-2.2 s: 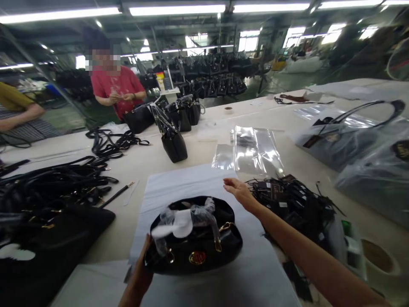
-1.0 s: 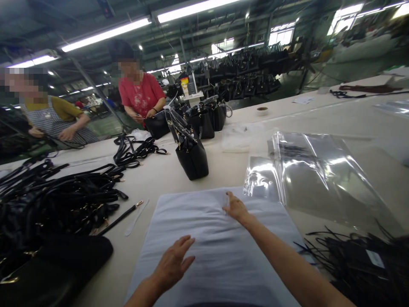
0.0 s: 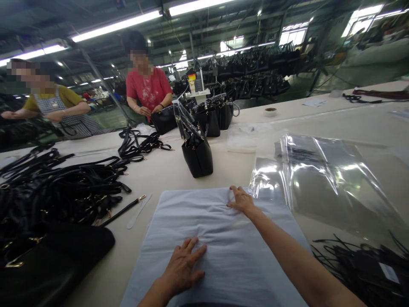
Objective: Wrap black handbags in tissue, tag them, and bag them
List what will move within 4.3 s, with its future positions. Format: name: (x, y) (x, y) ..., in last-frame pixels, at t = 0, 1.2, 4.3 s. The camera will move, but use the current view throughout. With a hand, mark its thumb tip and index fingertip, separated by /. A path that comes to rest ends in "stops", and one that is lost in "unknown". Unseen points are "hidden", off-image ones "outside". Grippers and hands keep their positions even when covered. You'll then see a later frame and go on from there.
white tissue sheet: (217, 239) (221, 246) hidden
left hand: (198, 277)/(206, 247) (196, 222)/(199, 201) unknown
right hand: (229, 205)/(230, 189) (222, 199)/(224, 200) outside

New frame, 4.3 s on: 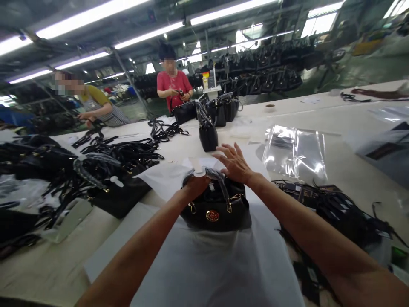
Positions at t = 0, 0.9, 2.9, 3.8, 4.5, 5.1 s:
black handbag with gold emblem and wrapped handles: hidden (217, 212) (225, 240) (229, 244) (232, 248) (232, 249)
white tissue sheet: (201, 177) (215, 173) (209, 193) (207, 198) stops
right hand: (222, 168)/(211, 156) (214, 165)/(215, 167) (216, 197)/(217, 199) (216, 202)/(217, 206) stops

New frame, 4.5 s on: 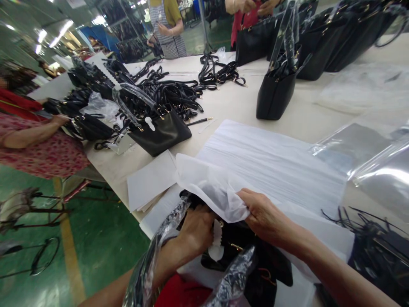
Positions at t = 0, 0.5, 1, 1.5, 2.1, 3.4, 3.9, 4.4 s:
black handbag with gold emblem and wrapped handles: (235, 247) (235, 247) (235, 248) (234, 253) (234, 257) (233, 248) (233, 246) (233, 240)
white tissue sheet: (227, 196) (227, 196) (227, 197) (225, 199) (226, 203) (227, 196) (224, 194) (224, 188)
folded black strap with white band: (217, 247) (221, 242) (219, 247) (217, 252) (216, 261) (217, 246) (216, 250) (225, 237)
left hand: (206, 229)/(219, 219) (218, 217)/(228, 211) (212, 234)/(230, 228) (217, 235)/(228, 227) (229, 236)/(241, 227) (190, 247)/(198, 253) (215, 230)/(214, 234) (215, 226)/(214, 235)
right hand: (238, 210)/(239, 217) (238, 210)/(238, 216) (239, 210)/(239, 217) (237, 214)/(235, 219) (236, 216)/(233, 220) (239, 209)/(239, 216) (229, 211)/(228, 221) (227, 205)/(226, 215)

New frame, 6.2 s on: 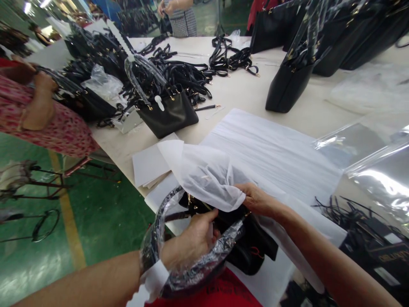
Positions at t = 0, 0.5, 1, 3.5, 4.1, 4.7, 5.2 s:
black handbag with gold emblem and wrapped handles: (230, 232) (237, 215) (241, 205) (251, 186) (245, 188) (237, 180) (238, 179)
white tissue sheet: (225, 182) (231, 168) (230, 166) (251, 151) (256, 151) (232, 137) (257, 133)
folded black strap with white band: (216, 232) (223, 216) (228, 207) (230, 199) (229, 192) (229, 188) (250, 175)
left hand: (221, 207)/(218, 213) (225, 196)/(225, 199) (229, 190)/(229, 195) (223, 190)/(226, 188) (210, 184)/(221, 178) (248, 163)/(240, 165) (245, 156)/(246, 157)
right hand: (226, 198)/(228, 205) (236, 191)/(234, 193) (238, 186)/(246, 189) (258, 160)/(261, 163) (258, 165)/(260, 170) (293, 186)/(293, 183) (238, 172)/(233, 176)

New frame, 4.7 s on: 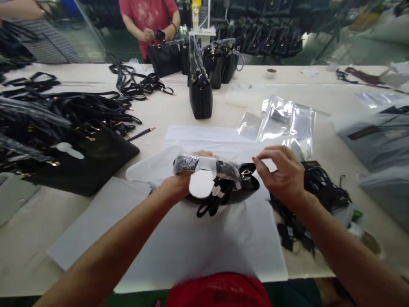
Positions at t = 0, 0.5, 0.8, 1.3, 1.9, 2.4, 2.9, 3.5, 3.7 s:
white tissue sheet: (195, 152) (210, 140) (225, 140) (230, 146) (243, 152) (252, 148) (247, 149) (239, 150) (235, 150)
folded black strap with white band: (216, 194) (223, 174) (224, 168) (226, 171) hidden hidden hidden hidden hidden
left hand: (218, 166)/(212, 170) (212, 162)/(211, 162) (217, 162)/(212, 164) (210, 174)/(217, 166) (213, 174)/(216, 179) (211, 175)/(213, 181) (210, 172)/(206, 179) (208, 176)/(210, 173) (208, 176)/(211, 172)
right hand: (253, 165)/(252, 163) (215, 177)/(211, 182) (211, 172)/(216, 182) (216, 173)/(217, 187) (214, 186)/(212, 184) (358, 278)/(354, 268) unknown

